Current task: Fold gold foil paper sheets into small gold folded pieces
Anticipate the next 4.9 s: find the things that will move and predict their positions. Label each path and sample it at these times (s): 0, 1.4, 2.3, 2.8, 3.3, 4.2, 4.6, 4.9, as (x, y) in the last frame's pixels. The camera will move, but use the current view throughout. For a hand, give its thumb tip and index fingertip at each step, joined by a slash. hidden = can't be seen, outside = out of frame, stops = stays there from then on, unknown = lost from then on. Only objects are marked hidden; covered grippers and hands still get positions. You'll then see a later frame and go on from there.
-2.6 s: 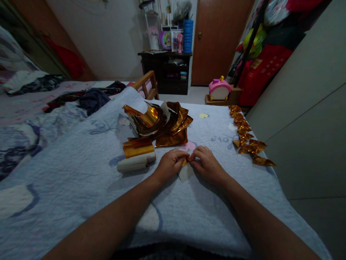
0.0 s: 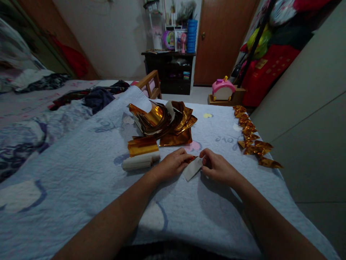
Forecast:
right hand: (205, 168)/(200, 161) (191, 167)/(190, 170) (191, 165)/(190, 166) stops

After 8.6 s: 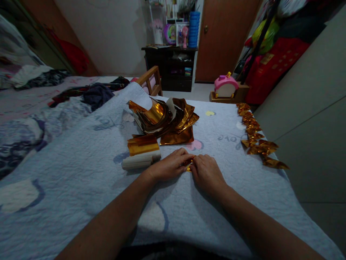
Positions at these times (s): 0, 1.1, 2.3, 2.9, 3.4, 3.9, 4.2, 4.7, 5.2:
small gold foil paper sheet: (189, 166) (189, 166) (193, 164) (196, 163) stops
left hand: (188, 168)/(198, 162) (188, 168)/(198, 162) (188, 169)/(199, 160) (194, 174)/(192, 165) (193, 164)/(190, 163) (193, 165)/(194, 163) (194, 166)/(195, 160) (196, 166)/(200, 163) (195, 166)/(201, 161)
right hand: (193, 163)/(192, 165) (192, 163)/(192, 165) (204, 163)/(206, 161) (206, 157)/(207, 159) (205, 162)/(200, 150) (202, 162)/(201, 151) (203, 161)/(201, 151) (203, 159)/(200, 156) (201, 157)/(199, 159)

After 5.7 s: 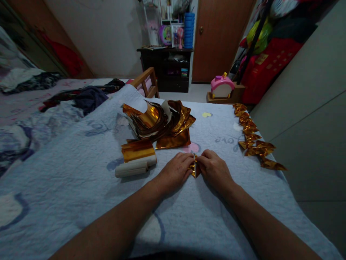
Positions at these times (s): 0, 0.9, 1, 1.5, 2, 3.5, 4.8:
right hand: (198, 161)/(196, 163) (197, 163)/(193, 165) (197, 163)/(193, 165) (196, 164)/(194, 166) (196, 163)/(192, 164) (196, 163)/(193, 164) (203, 166)/(201, 173)

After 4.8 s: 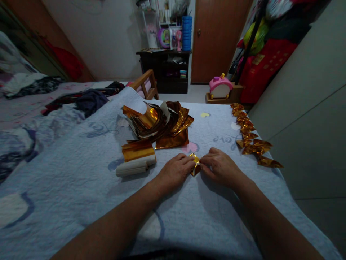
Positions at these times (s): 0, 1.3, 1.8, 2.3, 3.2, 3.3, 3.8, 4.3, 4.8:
small gold foil paper sheet: (195, 165) (194, 165) (194, 167) (193, 167) (187, 167) (187, 168) (192, 166) stops
left hand: (195, 171)/(198, 168) (190, 169)/(195, 162) (190, 170)/(193, 166) (188, 171)/(190, 169) (182, 162)/(185, 163) (180, 164)/(184, 165) (191, 179)/(190, 171) (188, 171)/(189, 172) (186, 171)/(186, 173)
right hand: (201, 165)/(199, 171) (200, 165)/(198, 159) (199, 167)/(199, 166) (205, 174)/(192, 169) (195, 170)/(191, 172) (196, 170)/(191, 173) (198, 168)/(191, 167) (198, 165)/(194, 160) (199, 168)/(194, 165)

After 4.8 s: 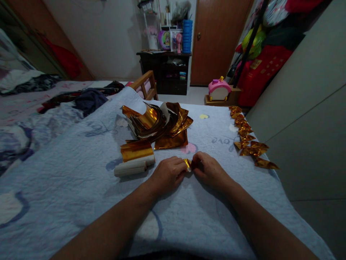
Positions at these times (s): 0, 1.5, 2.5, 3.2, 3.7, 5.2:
small gold foil paper sheet: (189, 165) (186, 165) (188, 162) (189, 161) (192, 163) (190, 158)
left hand: (185, 172)/(185, 174) (182, 166)/(180, 166) (190, 165)/(186, 167) (189, 166)/(185, 171) (190, 168)/(185, 173) (186, 162)/(183, 171)
right hand: (197, 169)/(193, 165) (193, 163)/(192, 166) (192, 164)/(193, 167) (192, 164)/(191, 170) (191, 168)/(189, 171) (199, 167)/(198, 162)

